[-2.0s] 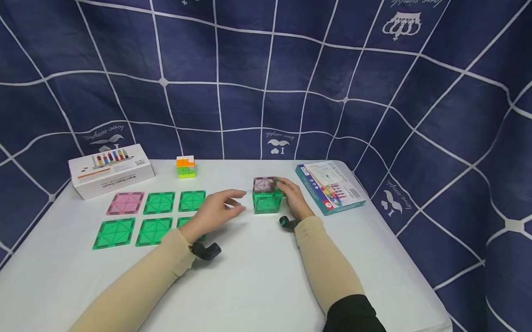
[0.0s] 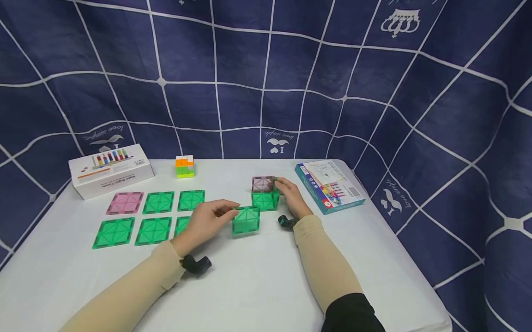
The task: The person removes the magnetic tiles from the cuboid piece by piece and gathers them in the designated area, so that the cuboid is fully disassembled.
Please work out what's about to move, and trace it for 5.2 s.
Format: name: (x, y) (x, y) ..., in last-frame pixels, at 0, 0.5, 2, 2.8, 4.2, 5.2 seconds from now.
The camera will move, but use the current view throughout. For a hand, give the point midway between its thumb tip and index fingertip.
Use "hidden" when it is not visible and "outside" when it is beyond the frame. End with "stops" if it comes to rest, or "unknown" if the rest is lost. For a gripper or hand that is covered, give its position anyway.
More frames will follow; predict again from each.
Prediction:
green square magnetic tile: (245, 220) (164, 257) (98, 269) (99, 269) (89, 269) (89, 269)
left hand: (234, 212) (148, 241) (85, 256) (81, 250) (251, 179) (251, 181)

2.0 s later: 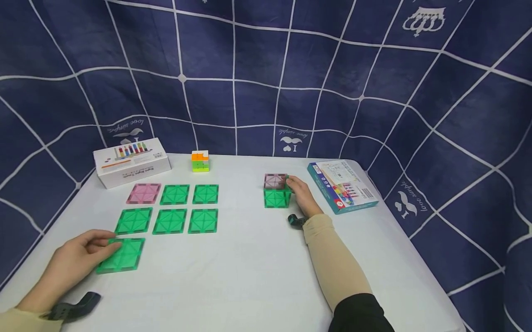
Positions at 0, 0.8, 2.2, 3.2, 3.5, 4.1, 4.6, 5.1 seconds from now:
pink square magnetic tile: (276, 182) (276, 182) (275, 182) (275, 182) (275, 182) (267, 173) (253, 188) (170, 236)
left hand: (107, 242) (105, 236) (264, 176) (264, 178) (263, 177) (255, 170) (239, 180) (157, 221)

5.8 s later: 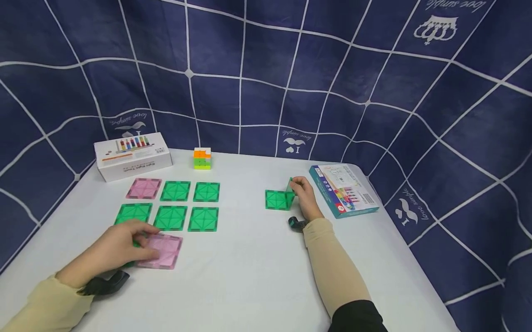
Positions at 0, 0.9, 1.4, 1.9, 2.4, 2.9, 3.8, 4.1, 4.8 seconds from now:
pink square magnetic tile: (160, 251) (162, 251) (167, 251) (171, 256) (176, 262) stops
green square magnetic tile: (277, 200) (277, 200) (277, 200) (268, 203) (261, 204) (254, 197) (199, 247) stops
green square magnetic tile: (290, 192) (291, 192) (290, 192) (285, 196) (283, 198) (278, 198) (278, 195) (277, 195) (204, 283)
left hand: (153, 247) (160, 258) (166, 244) (228, 217) (253, 205) (247, 191) (188, 239) (188, 241) (179, 231)
right hand: (289, 182) (289, 181) (289, 182) (283, 185) (283, 187) (281, 188) (282, 187) (282, 186) (204, 266)

